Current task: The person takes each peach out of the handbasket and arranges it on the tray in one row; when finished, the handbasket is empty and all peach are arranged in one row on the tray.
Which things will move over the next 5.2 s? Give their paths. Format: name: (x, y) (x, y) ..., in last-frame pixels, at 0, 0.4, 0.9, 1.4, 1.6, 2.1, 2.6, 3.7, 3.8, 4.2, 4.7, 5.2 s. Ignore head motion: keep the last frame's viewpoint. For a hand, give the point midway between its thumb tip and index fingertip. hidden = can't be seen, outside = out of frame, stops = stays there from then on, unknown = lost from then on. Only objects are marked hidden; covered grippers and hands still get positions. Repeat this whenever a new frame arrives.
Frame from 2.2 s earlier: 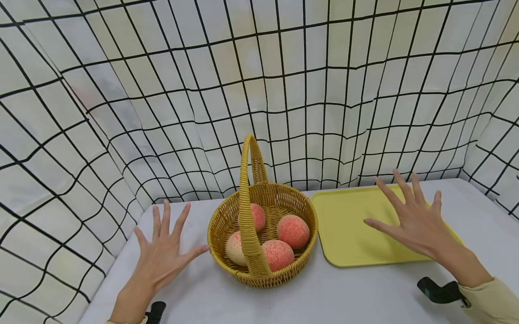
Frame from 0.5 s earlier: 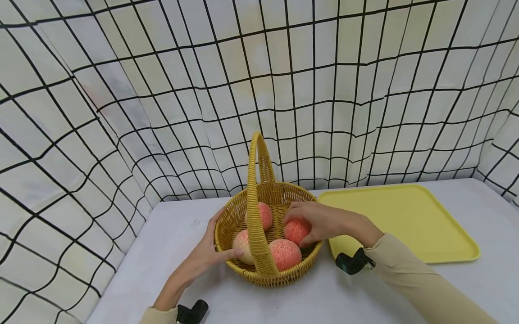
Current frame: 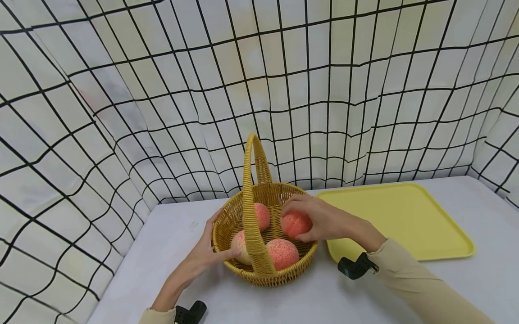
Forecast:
small red-pink peach: (296, 223) (333, 199) (352, 210) (341, 214) (340, 214) (336, 211) stops
speckled pink peach: (281, 254) (281, 254) (281, 254) (281, 254) (281, 254) (281, 254) (281, 254) (279, 253) (278, 253) (290, 232) (363, 197) (370, 208)
right hand: (279, 227) (315, 202) (333, 211) (322, 216) (322, 214) (319, 208) (299, 199) (259, 257) (259, 256) (270, 232) (344, 196) (351, 203)

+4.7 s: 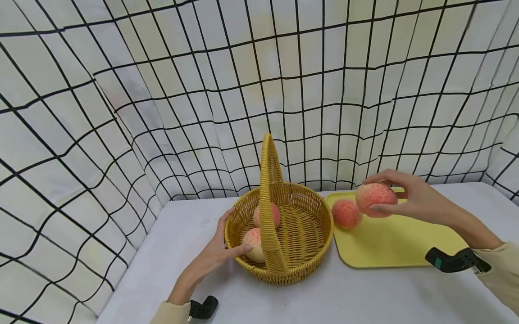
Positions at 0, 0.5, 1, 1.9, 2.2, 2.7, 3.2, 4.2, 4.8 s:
speckled pink peach: (376, 199) (382, 211) stops
pale yellow-pink peach: (255, 245) (255, 245) (255, 245) (255, 245) (255, 245) (255, 245) (256, 250) (359, 184) (418, 198)
right hand: (357, 197) (362, 205) (357, 203) (329, 195) (275, 214) (241, 245) (237, 250) (342, 185) (400, 194)

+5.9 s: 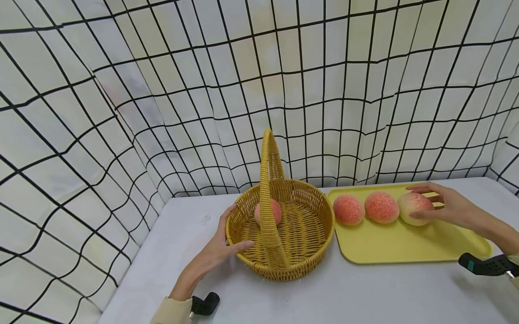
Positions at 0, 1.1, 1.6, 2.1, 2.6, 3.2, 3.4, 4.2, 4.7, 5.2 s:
pink and cream peach: (268, 212) (268, 212) (268, 212) (267, 212) (268, 213) (319, 189) (377, 182) (460, 207) (453, 208) (451, 208)
right hand: (398, 200) (264, 186) (248, 209) (251, 216) (248, 216) (300, 191) (358, 185) (439, 203) (432, 206) (429, 204)

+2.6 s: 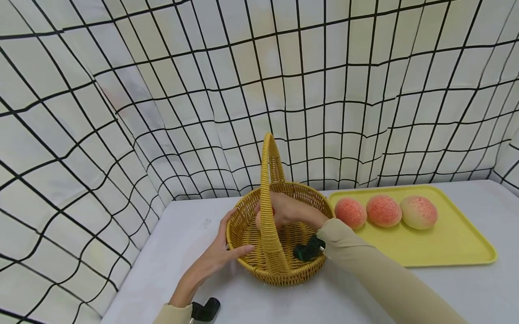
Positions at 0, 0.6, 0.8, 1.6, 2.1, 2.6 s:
pink and cream peach: (268, 217) (320, 193) (379, 186) (463, 210) (456, 211) (454, 211)
right hand: (249, 220) (302, 194) (360, 188) (442, 206) (435, 209) (431, 207)

